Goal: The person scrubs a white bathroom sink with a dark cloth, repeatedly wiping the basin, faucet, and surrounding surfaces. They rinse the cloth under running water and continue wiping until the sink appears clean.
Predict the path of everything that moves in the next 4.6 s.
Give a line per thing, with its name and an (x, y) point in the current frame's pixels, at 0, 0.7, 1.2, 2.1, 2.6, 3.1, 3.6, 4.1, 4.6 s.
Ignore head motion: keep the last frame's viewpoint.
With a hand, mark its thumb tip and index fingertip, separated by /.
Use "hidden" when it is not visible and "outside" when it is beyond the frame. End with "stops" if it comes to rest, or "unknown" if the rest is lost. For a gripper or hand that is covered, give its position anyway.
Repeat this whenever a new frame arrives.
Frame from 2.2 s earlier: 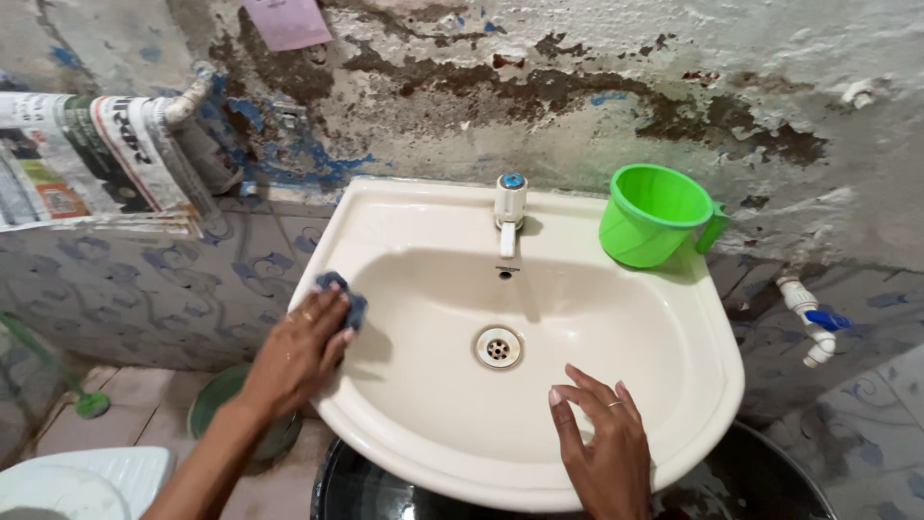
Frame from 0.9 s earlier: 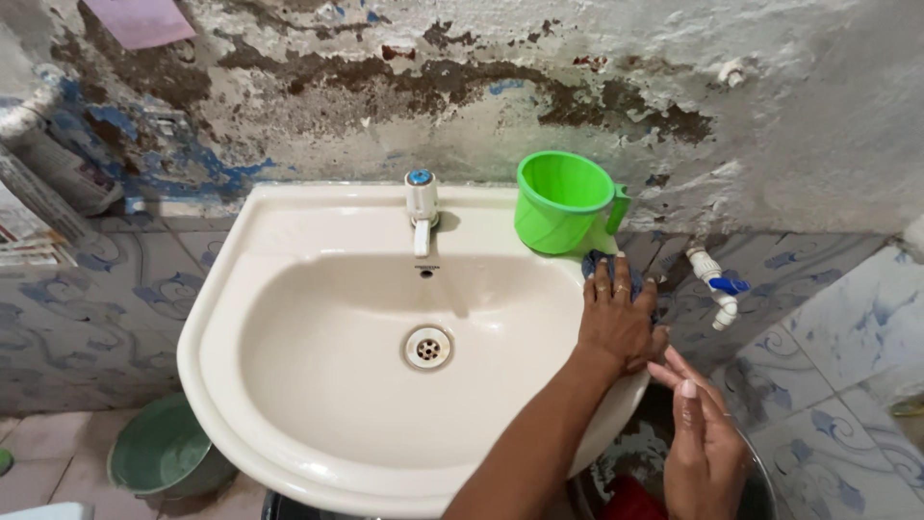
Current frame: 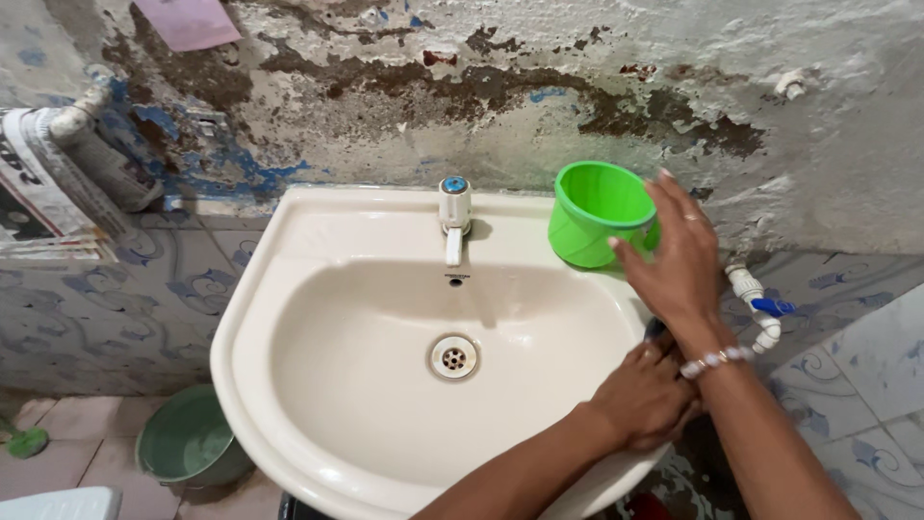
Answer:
dark blue cloth: (657, 332) (563, 265) (504, 223) (544, 309) (412, 225) (404, 236) (327, 235) (418, 243) (361, 218)
green plastic mug: (599, 215) (624, 164) (625, 188) (601, 199) (575, 211) stops
left hand: (697, 413)/(700, 386) (631, 256)/(631, 231) (521, 233)/(496, 211) (535, 330)/(546, 312) (412, 218)/(410, 196) (414, 276)/(413, 233) (387, 245)/(360, 231) (424, 267)/(424, 228) (407, 238)/(399, 223)
right hand: (614, 243)/(647, 186) (629, 190)/(638, 179) (632, 209)/(638, 202) (602, 217)/(609, 209) (572, 228)/(571, 204) (555, 265)/(571, 211) (549, 387)/(565, 352) (567, 387)/(575, 372) (572, 384)/(577, 377)

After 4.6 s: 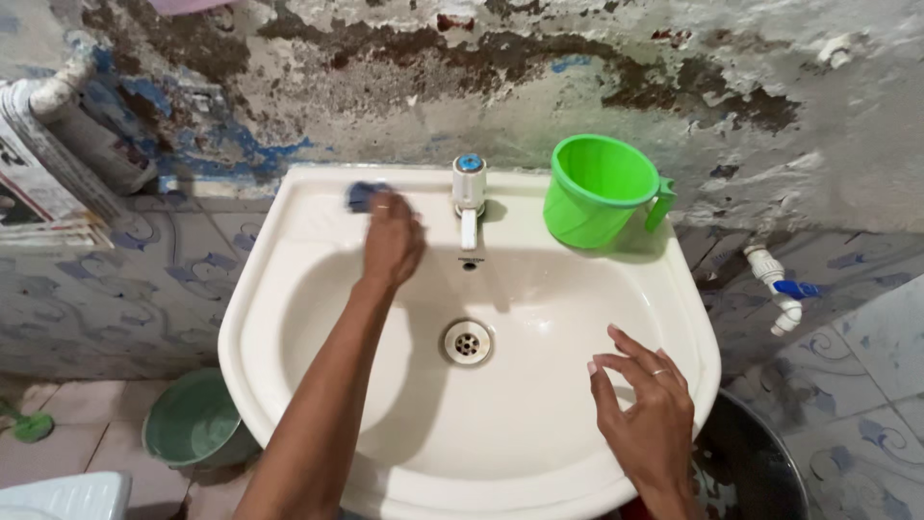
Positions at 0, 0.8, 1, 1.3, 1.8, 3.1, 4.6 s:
dark blue cloth: (370, 198) (322, 243) (309, 287) (324, 370) (471, 468) (622, 348) (440, 444)
left hand: (418, 219)/(409, 204) (330, 257)/(329, 226) (307, 307)/(323, 281) (364, 417)/(336, 422) (479, 513)/(485, 478) (717, 415)/(715, 353) (418, 475)/(439, 456)
right hand: (596, 372)/(601, 365) (597, 374)/(597, 370) (593, 376)/(596, 372) (589, 377)/(593, 375) (589, 381)/(592, 382) (676, 353)/(673, 339) (604, 376)/(606, 374)

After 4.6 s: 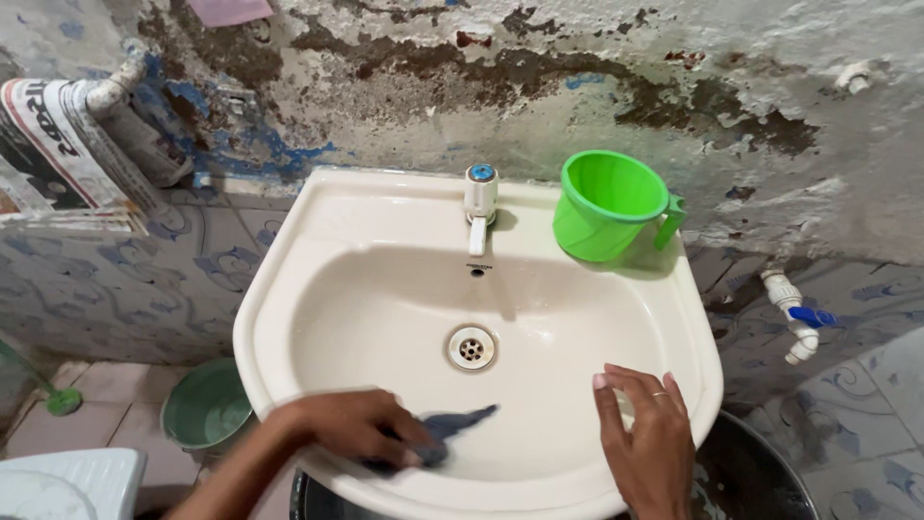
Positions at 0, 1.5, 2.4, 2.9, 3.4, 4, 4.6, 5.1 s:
dark blue cloth: (433, 435) (545, 436) (560, 440) (560, 327) (398, 405) (416, 219) (344, 213) (305, 348)
left hand: (409, 462)/(432, 447) (573, 472)/(586, 458) (557, 464)/(580, 436) (564, 379)/(575, 333) (392, 432)/(418, 418) (435, 245)/(452, 209) (335, 233)/(341, 211) (288, 383)/(290, 362)
right hand: (599, 380)/(602, 380) (592, 383)/(601, 386) (594, 380)/(599, 386) (598, 380)/(603, 392) (598, 386)/(600, 395) (600, 383)/(604, 393) (604, 388)/(607, 399) (593, 394)/(602, 401)

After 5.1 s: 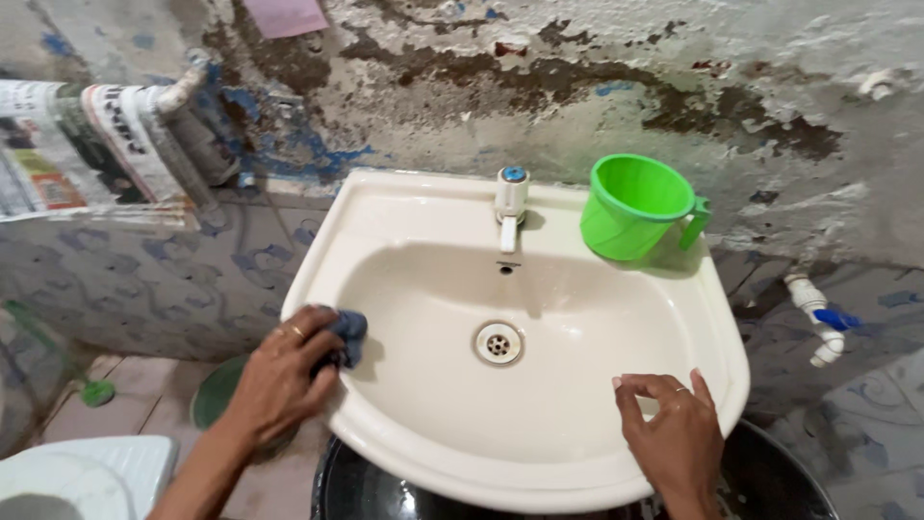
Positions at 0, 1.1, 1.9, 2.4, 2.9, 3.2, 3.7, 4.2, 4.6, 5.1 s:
dark blue cloth: (346, 335) hidden (410, 358) (600, 431) (650, 453) (678, 350) (680, 425) (401, 335) (552, 419) (576, 322)
left hand: (331, 367)/(333, 347) (424, 413)/(400, 415) (431, 419)/(436, 410) (597, 449)/(629, 427) (635, 491)/(674, 476) (739, 419)/(753, 380) (684, 474)/(716, 417) (388, 364)/(393, 344) (526, 440)/(553, 414) (527, 341)/(581, 325)
right hand: (620, 384)/(628, 391) (611, 390)/(620, 403) (601, 397)/(627, 355) (640, 364)/(642, 351) (718, 366)/(681, 343) (800, 370)/(749, 340) (761, 367)/(736, 340) (624, 370)/(622, 362) (634, 366)/(623, 371) (635, 370)/(625, 380)

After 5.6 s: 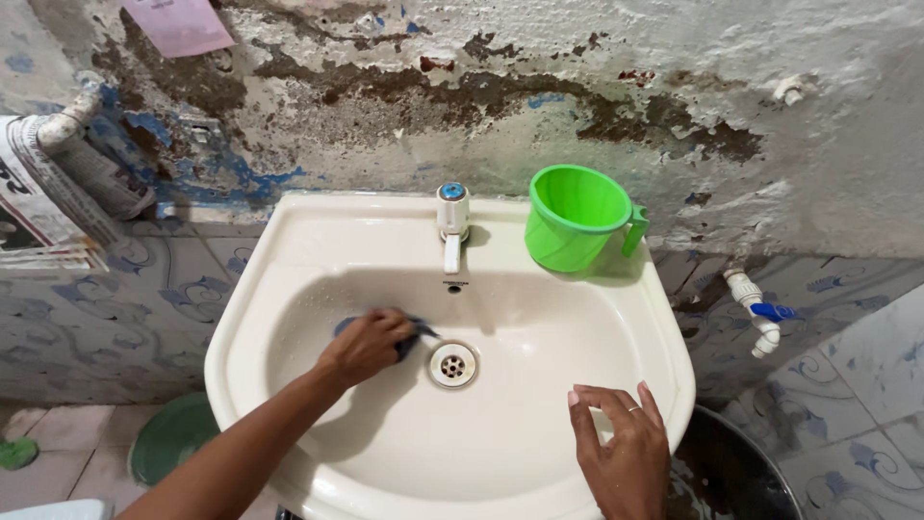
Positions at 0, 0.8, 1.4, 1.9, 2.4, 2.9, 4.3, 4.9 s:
dark blue cloth: (393, 334) (423, 266) (471, 305) (516, 315) (457, 314) (462, 315) (436, 304) (431, 296)
left hand: (371, 355)/(375, 350) (383, 290)/(425, 265) (434, 319)/(473, 300) (488, 329)/(527, 313) (405, 339)/(452, 321) (421, 330)/(461, 319) (398, 325)/(440, 304) (399, 319)/(438, 296)
right hand: (576, 399)/(579, 406) (575, 400)/(577, 408) (569, 403)/(575, 409) (569, 403)/(575, 412) (567, 411)/(572, 413) (570, 403)/(577, 410) (556, 414)/(567, 407) (565, 410)/(573, 409)

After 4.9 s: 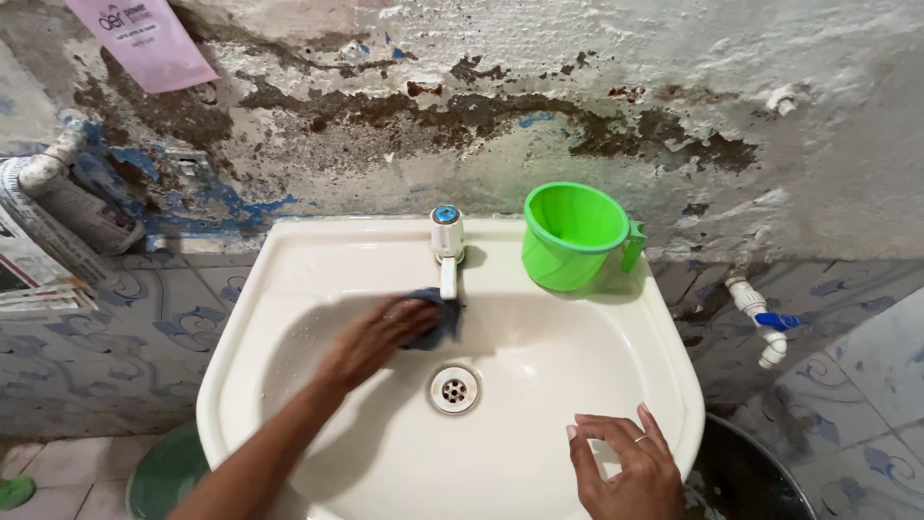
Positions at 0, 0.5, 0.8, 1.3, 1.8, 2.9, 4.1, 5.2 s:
dark blue cloth: (432, 318) (500, 325) (558, 330) (369, 329) (548, 326) (480, 315) (402, 330) (505, 324)
left hand: (400, 343)/(438, 318) (471, 346)/(511, 327) (527, 349)/(563, 335) (334, 350)/(369, 326) (521, 344)/(557, 324) (457, 339)/(489, 312) (367, 347)/(405, 331) (473, 342)/(510, 321)

